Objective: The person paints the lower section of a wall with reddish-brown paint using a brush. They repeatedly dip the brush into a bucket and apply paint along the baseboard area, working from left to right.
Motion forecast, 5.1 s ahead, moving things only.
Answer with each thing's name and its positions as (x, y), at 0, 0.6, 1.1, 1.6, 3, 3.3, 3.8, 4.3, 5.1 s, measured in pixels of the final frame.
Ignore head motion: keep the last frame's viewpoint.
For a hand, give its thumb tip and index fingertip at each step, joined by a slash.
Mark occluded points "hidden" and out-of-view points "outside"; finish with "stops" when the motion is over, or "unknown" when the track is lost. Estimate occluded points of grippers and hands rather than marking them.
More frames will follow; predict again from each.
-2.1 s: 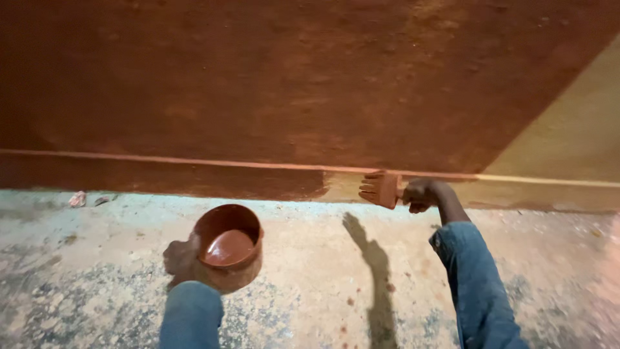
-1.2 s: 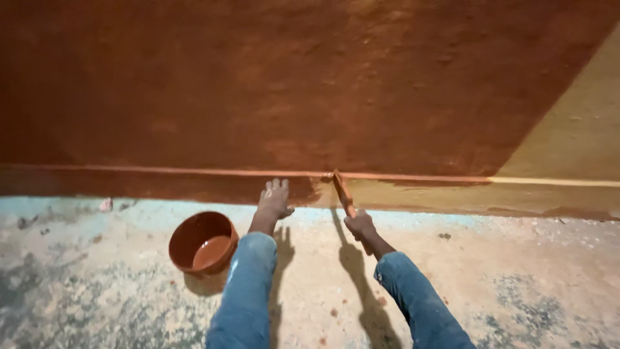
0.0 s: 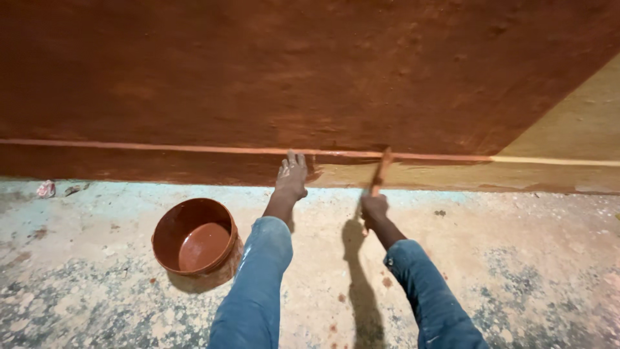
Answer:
wide paintbrush coated in reddish-brown paint: (377, 182) (309, 185) (380, 183) (374, 183) (412, 195) (368, 187) (317, 201) (421, 202) (309, 207)
left hand: (304, 193)/(299, 152) (284, 189)/(280, 141) (312, 193)/(315, 148) (321, 174)/(311, 144) (309, 194)/(318, 155) (315, 179)/(319, 152) (284, 187)/(294, 153) (301, 182)/(311, 154) (289, 187)/(299, 160)
right hand: (364, 193)/(368, 201) (309, 201)/(318, 207) (369, 199)/(377, 206) (365, 203)/(370, 206) (397, 200)/(398, 212) (359, 201)/(367, 205) (319, 207)/(328, 210) (401, 195)/(411, 195) (309, 215)/(317, 218)

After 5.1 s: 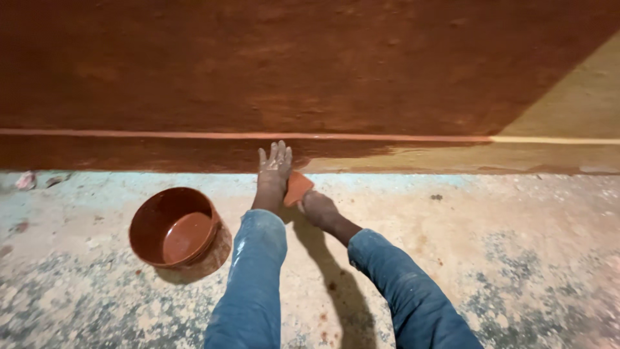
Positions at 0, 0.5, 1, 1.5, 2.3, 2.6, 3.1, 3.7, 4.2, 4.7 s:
wide paintbrush coated in reddish-brown paint: (300, 193) (395, 185) (315, 183) (349, 177) (356, 179) (316, 182) (386, 183) (316, 193) (373, 182) (371, 183)
left hand: (278, 172)/(289, 144) (300, 164)/(308, 148) (284, 185)/(296, 151) (292, 182)/(307, 154) (287, 180)/(300, 153) (285, 177)/(299, 151) (294, 182)/(308, 153) (292, 178)/(303, 154) (290, 178)/(308, 152) (288, 181)/(307, 152)
right hand: (300, 202)/(309, 205) (385, 183)/(390, 172) (309, 193)/(319, 195) (341, 183)/(341, 184) (345, 179)/(349, 165) (316, 191)/(326, 195) (371, 189)/(377, 189) (319, 206)/(323, 206) (362, 181)/(366, 171) (361, 192)/(369, 185)

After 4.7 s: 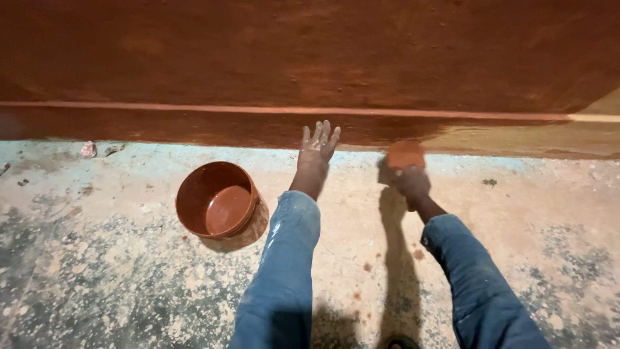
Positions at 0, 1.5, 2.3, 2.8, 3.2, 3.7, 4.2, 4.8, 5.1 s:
wide paintbrush coated in reddish-brown paint: (406, 163) (359, 163) (471, 167) (341, 169) (394, 160) (427, 159) (355, 159) (322, 141) (227, 158)
left hand: (316, 156)/(338, 126) (334, 162)/(350, 127) (322, 165)/(347, 126) (336, 172)/(349, 120) (330, 151)/(334, 124) (326, 156)/(344, 138) (308, 156)/(327, 115) (193, 186)/(177, 166) (166, 206)/(158, 168)
right hand: (394, 172)/(404, 165) (356, 180)/(360, 178) (448, 173)/(465, 149) (343, 182)/(352, 183) (391, 170)/(398, 171) (413, 161)/(420, 163) (359, 173)/(367, 166) (329, 167)/(336, 143) (257, 174)/(255, 156)

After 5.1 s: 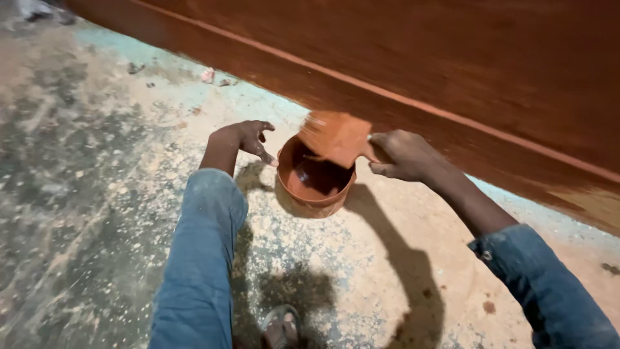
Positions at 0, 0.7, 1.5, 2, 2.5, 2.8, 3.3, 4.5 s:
wide paintbrush coated in reddish-brown paint: (349, 142) (321, 153) (365, 159) (396, 159) (543, 213) (581, 233) (508, 211) (465, 188)
left hand: (271, 165)/(271, 126) (262, 170)/(270, 128) (273, 167)/(277, 102) (308, 164)/(314, 101) (435, 191)/(453, 118) (495, 212)/(542, 150) (455, 188)/(502, 137) (440, 174)/(475, 145)
right hand: (374, 169)/(377, 150) (335, 155)/(336, 150) (396, 169)/(395, 161) (414, 167)/(425, 183) (541, 231)/(557, 249) (570, 253)/(585, 269) (521, 234)/(534, 230) (471, 208)/(480, 215)

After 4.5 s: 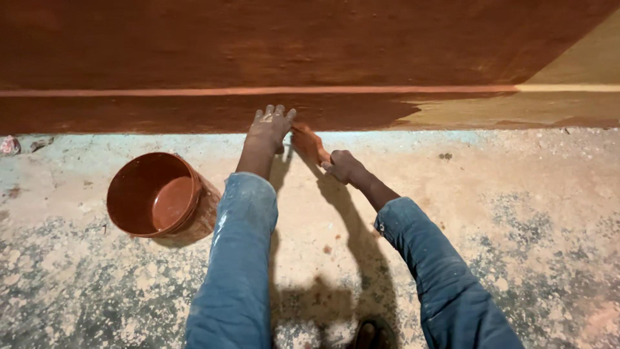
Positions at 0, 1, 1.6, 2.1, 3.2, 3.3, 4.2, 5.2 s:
wide paintbrush coated in reddish-brown paint: (316, 150) (327, 145) (341, 139) (387, 136) (393, 133) (398, 134) (335, 140) (299, 147)
left hand: (277, 150)/(292, 113) (272, 135)/(276, 131) (264, 138)/(266, 130) (254, 132)/(260, 128) (256, 137)/(261, 125) (258, 134)/(262, 124) (261, 135)/(259, 126) (253, 134)/(255, 124)
right hand: (326, 165)/(338, 167) (319, 162)/(325, 167) (339, 158)/(345, 169) (377, 149)/(377, 163) (384, 147)/(381, 162) (388, 147)/(386, 160) (333, 156)/(341, 174) (303, 163)/(309, 174)

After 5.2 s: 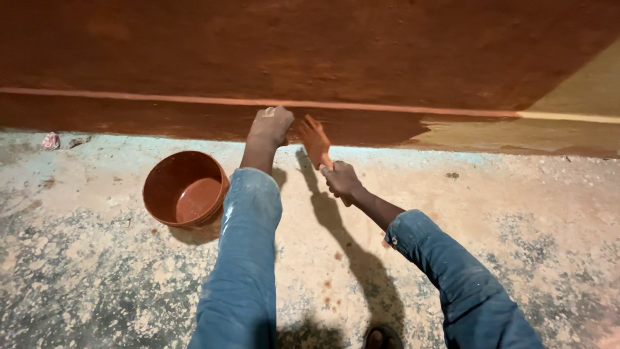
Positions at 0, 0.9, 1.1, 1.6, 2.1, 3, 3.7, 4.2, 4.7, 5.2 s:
wide paintbrush coated in reddish-brown paint: (321, 151) (363, 142) (320, 150) (319, 142) (422, 160) (294, 154) (370, 150) (367, 151) (288, 155) (360, 149)
left hand: (280, 136)/(282, 127) (279, 138)/(288, 117) (275, 129)/(288, 113) (267, 140)/(278, 126) (272, 147)/(282, 126) (269, 140)/(275, 128) (277, 141)/(286, 122) (267, 140)/(278, 122) (259, 140)/(268, 121) (293, 132)/(307, 115)
right hand: (324, 166)/(329, 177) (353, 153)/(357, 167) (322, 164)/(333, 177) (321, 160)/(328, 162) (408, 161)/(412, 171) (291, 161)/(292, 172) (366, 158)/(364, 172) (361, 160)/(358, 165) (293, 155)/(291, 171) (364, 154)/(360, 169)

